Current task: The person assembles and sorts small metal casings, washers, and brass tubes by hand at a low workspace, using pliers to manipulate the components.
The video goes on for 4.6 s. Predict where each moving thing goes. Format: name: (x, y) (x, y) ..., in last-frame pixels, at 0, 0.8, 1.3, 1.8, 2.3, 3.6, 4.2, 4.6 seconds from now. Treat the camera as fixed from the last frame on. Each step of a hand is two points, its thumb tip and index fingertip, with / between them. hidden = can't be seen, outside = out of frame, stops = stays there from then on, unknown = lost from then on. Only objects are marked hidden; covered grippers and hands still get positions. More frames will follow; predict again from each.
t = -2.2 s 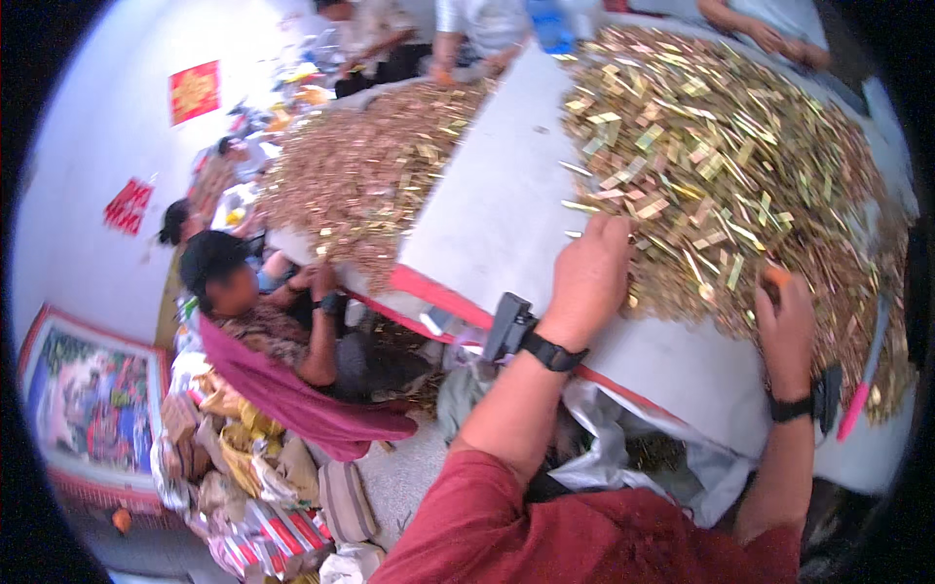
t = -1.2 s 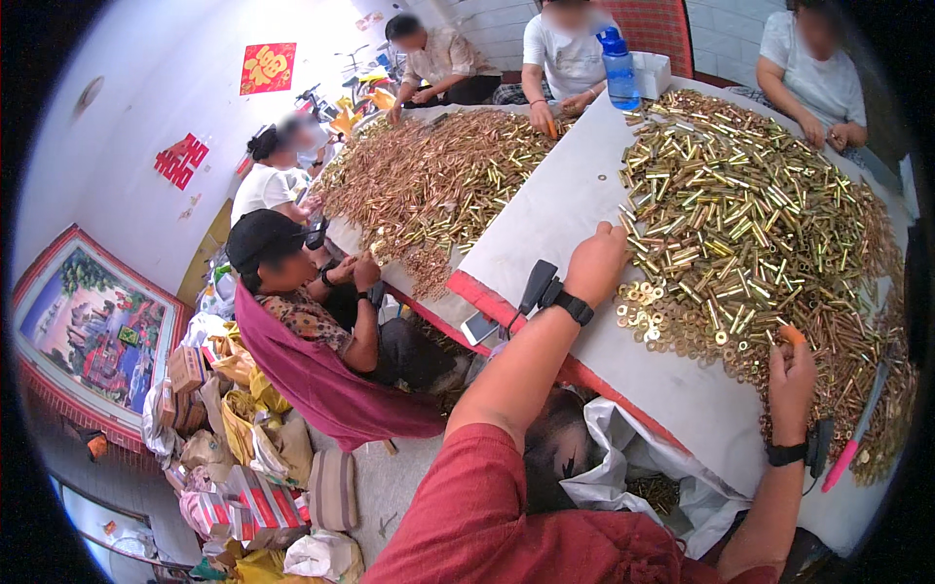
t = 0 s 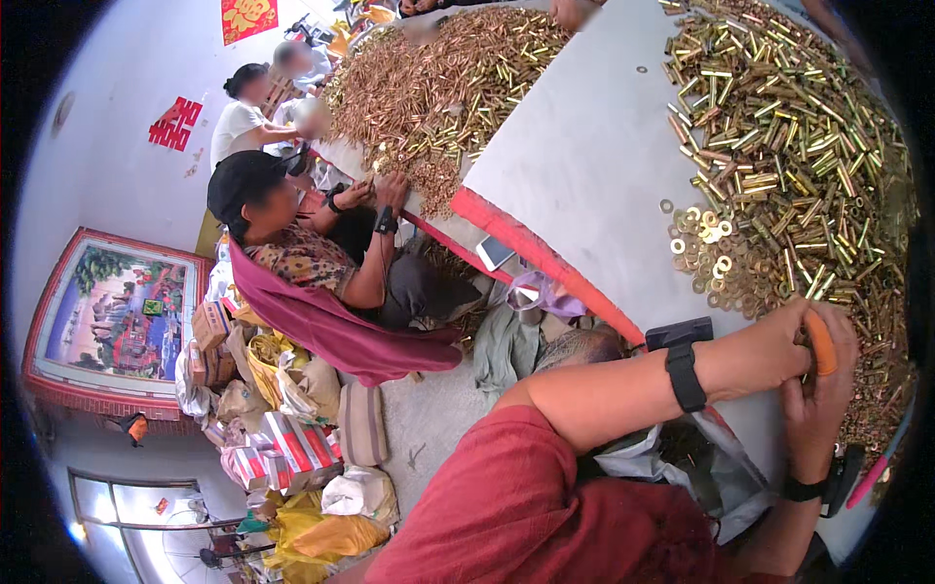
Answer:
bunch of brass tubes: hidden (766, 292) (757, 274) (767, 286) (776, 296) (773, 297) (767, 302) (773, 340)
copper-coloured bolt: hidden hidden hidden hidden (842, 304) (787, 323) hidden hidden
left hand: (808, 363)/(823, 333) (785, 312)/(789, 293) (774, 286)/(778, 278) (780, 304)/(779, 292) (788, 309)/(793, 296) (793, 315)/(797, 296) (782, 316)/(786, 309) (775, 350)/(789, 334)
right hand: (795, 364)/(812, 314) (825, 340)/(847, 295) (856, 329)/(864, 321) (858, 336)/(869, 321) (846, 324)/(855, 314) (782, 359)/(816, 299) (789, 371)/(802, 365) (806, 343)/(805, 336)

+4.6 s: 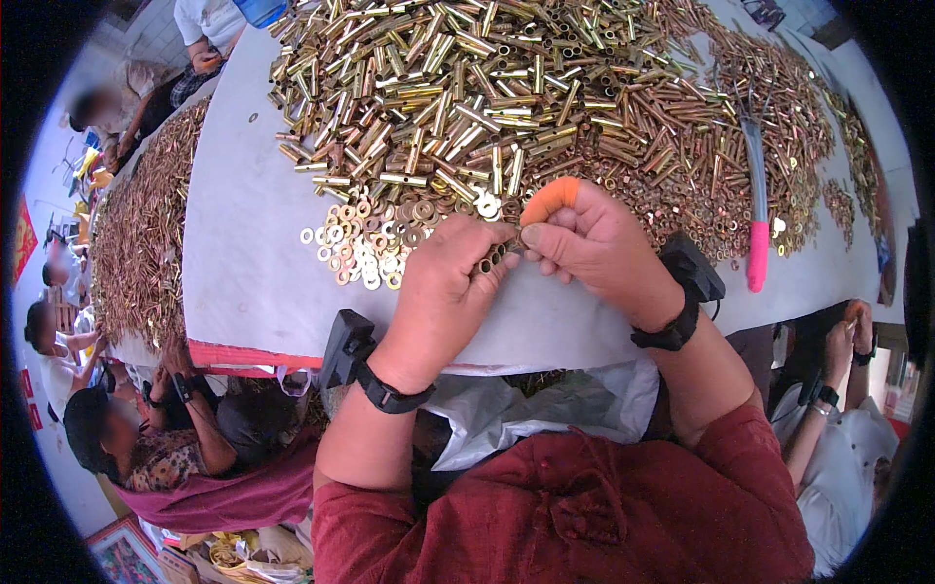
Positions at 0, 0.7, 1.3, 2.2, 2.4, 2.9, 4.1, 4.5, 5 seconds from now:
bunch of brass tubes: (494, 257) (460, 245) (482, 239) (510, 232) (516, 233) (526, 226) (448, 245) (458, 252) (483, 276)
left hand: (506, 262)/(506, 238) (493, 246)/(488, 234) (475, 223)/(467, 206) (522, 254)/(509, 232) (524, 257)/(511, 236) (536, 251)/(521, 234) (479, 240)/(477, 230) (484, 252)/(485, 244) (504, 276)/(506, 257)
right hand: (529, 232)/(527, 224) (526, 237)/(518, 213) (523, 247)/(526, 232) (566, 214)/(554, 192) (573, 216)/(563, 203) (584, 202)/(567, 196) (530, 217)/(507, 222) (515, 243)/(503, 219) (530, 271)/(537, 247)

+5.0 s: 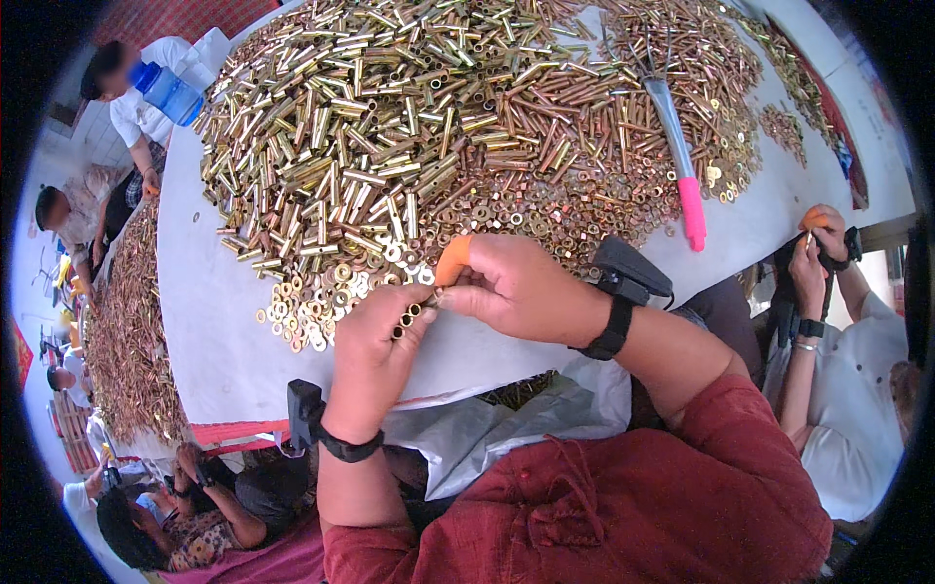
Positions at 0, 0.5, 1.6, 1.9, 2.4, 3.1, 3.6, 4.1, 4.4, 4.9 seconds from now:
bunch of brass tubes: (408, 318) (375, 287) (339, 294) (350, 298) (361, 296) (384, 282) (400, 273) (413, 273) (419, 277) (399, 300)
left hand: (427, 314)/(424, 296) (396, 285)/(389, 257) (357, 275)/(364, 247) (361, 278)/(381, 268) (381, 289)/(386, 272) (416, 286)/(410, 272) (410, 276)/(400, 261) (420, 288)/(406, 272) (428, 291)/(413, 279) (407, 304)/(401, 284)
right hand: (445, 304)/(448, 280) (469, 212)/(455, 191) (412, 305)/(423, 283) (407, 313)/(427, 291) (443, 294)/(452, 289) (452, 309)/(450, 286) (437, 293)/(437, 275) (458, 239)/(451, 234) (454, 249)/(445, 239) (425, 279)/(420, 262)

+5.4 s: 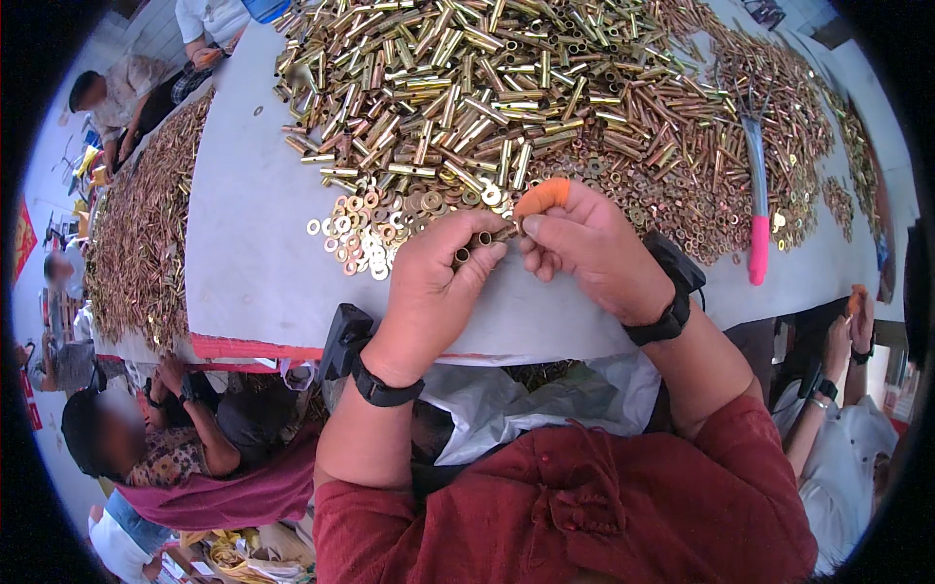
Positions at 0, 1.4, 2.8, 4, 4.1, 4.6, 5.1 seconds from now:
bunch of brass tubes: (475, 245) (446, 228) (529, 231) (515, 410) (508, 431) (502, 476) (500, 416)
left hand: (495, 254)/(493, 233) (477, 226)/(477, 218) (529, 248)/(514, 230) (512, 416)/(492, 408) (504, 437)/(488, 429) (511, 486)/(496, 472) (512, 430)/(505, 419)
right hand: (528, 221)/(515, 211) (555, 230)/(551, 204) (569, 224)/(563, 211) (542, 389)/(537, 369) (543, 410)/(537, 392) (545, 439)/(554, 432) (551, 406)/(546, 393)

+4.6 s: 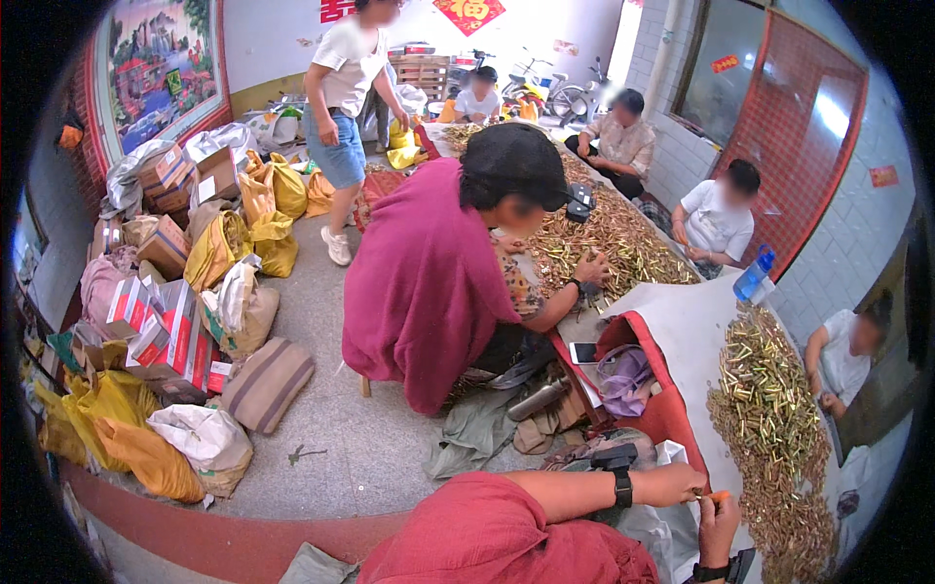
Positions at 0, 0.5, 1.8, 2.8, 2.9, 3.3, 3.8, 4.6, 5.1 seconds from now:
bunch of brass tubes: (697, 492) (705, 480) (730, 443) (732, 433) (732, 435) (729, 441) stops
left hand: (694, 500)/(691, 492) (701, 489)/(701, 484) (731, 449)/(730, 447) (736, 441)/(736, 442) (737, 442)/(736, 443) (731, 450)/(733, 448) stops
right hand: (706, 501)/(709, 502) (711, 497)/(714, 491) (741, 451)/(741, 449) (753, 446)/(746, 444) (753, 448)/(747, 444) (742, 452)/(744, 449) stops

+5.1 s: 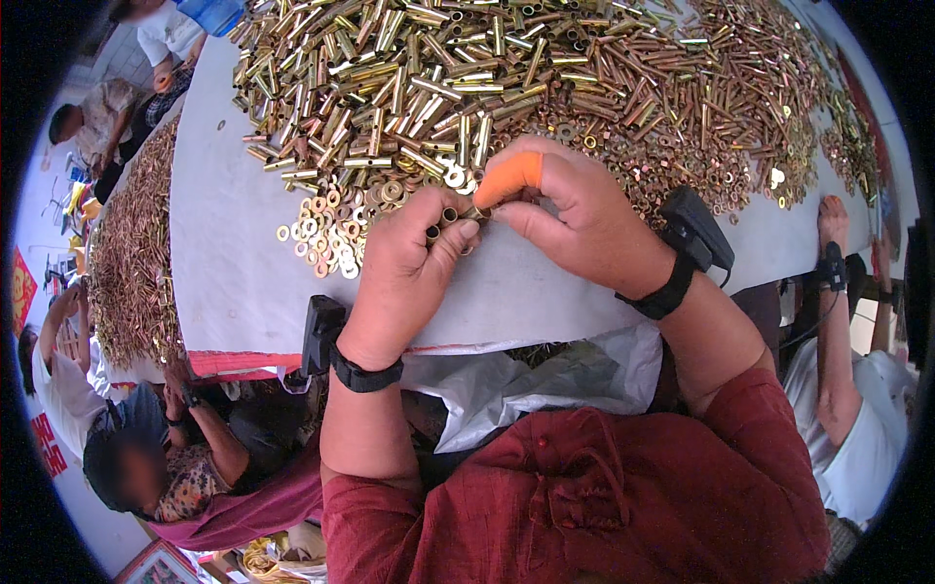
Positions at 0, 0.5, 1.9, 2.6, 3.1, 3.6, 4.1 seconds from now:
small brass nut: hidden (501, 173) hidden (493, 208) (481, 206) stops
right hand: (497, 214)/(492, 191) (507, 186)/(500, 169) (490, 226)/(502, 209) (494, 223)/(498, 195) (492, 212)/(481, 180) (497, 212)/(487, 189) (492, 215)/(494, 190)

